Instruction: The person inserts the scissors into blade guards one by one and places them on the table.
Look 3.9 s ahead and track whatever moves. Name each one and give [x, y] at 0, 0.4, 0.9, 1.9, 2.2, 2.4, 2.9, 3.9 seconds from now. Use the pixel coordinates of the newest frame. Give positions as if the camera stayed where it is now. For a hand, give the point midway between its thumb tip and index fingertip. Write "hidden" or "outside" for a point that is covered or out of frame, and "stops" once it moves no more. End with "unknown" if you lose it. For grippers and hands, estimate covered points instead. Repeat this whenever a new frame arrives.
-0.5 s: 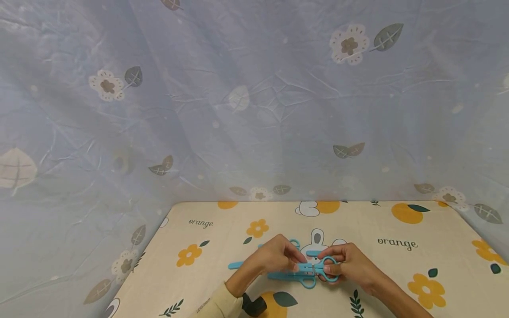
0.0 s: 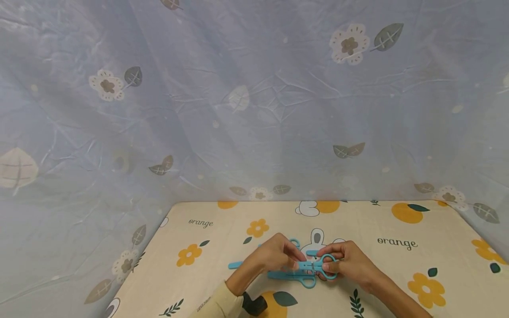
light blue scissors with blade guard: [318, 266] [318, 266] [318, 267] [320, 241] [321, 235] [320, 232] [312, 231] [304, 235]
left hand: [300, 263] [300, 264] [302, 265] [304, 240] [304, 234] [302, 231] [294, 228] [288, 228]
right hand: [317, 260] [317, 260] [317, 260] [322, 233] [325, 228] [325, 226] [319, 226] [316, 227]

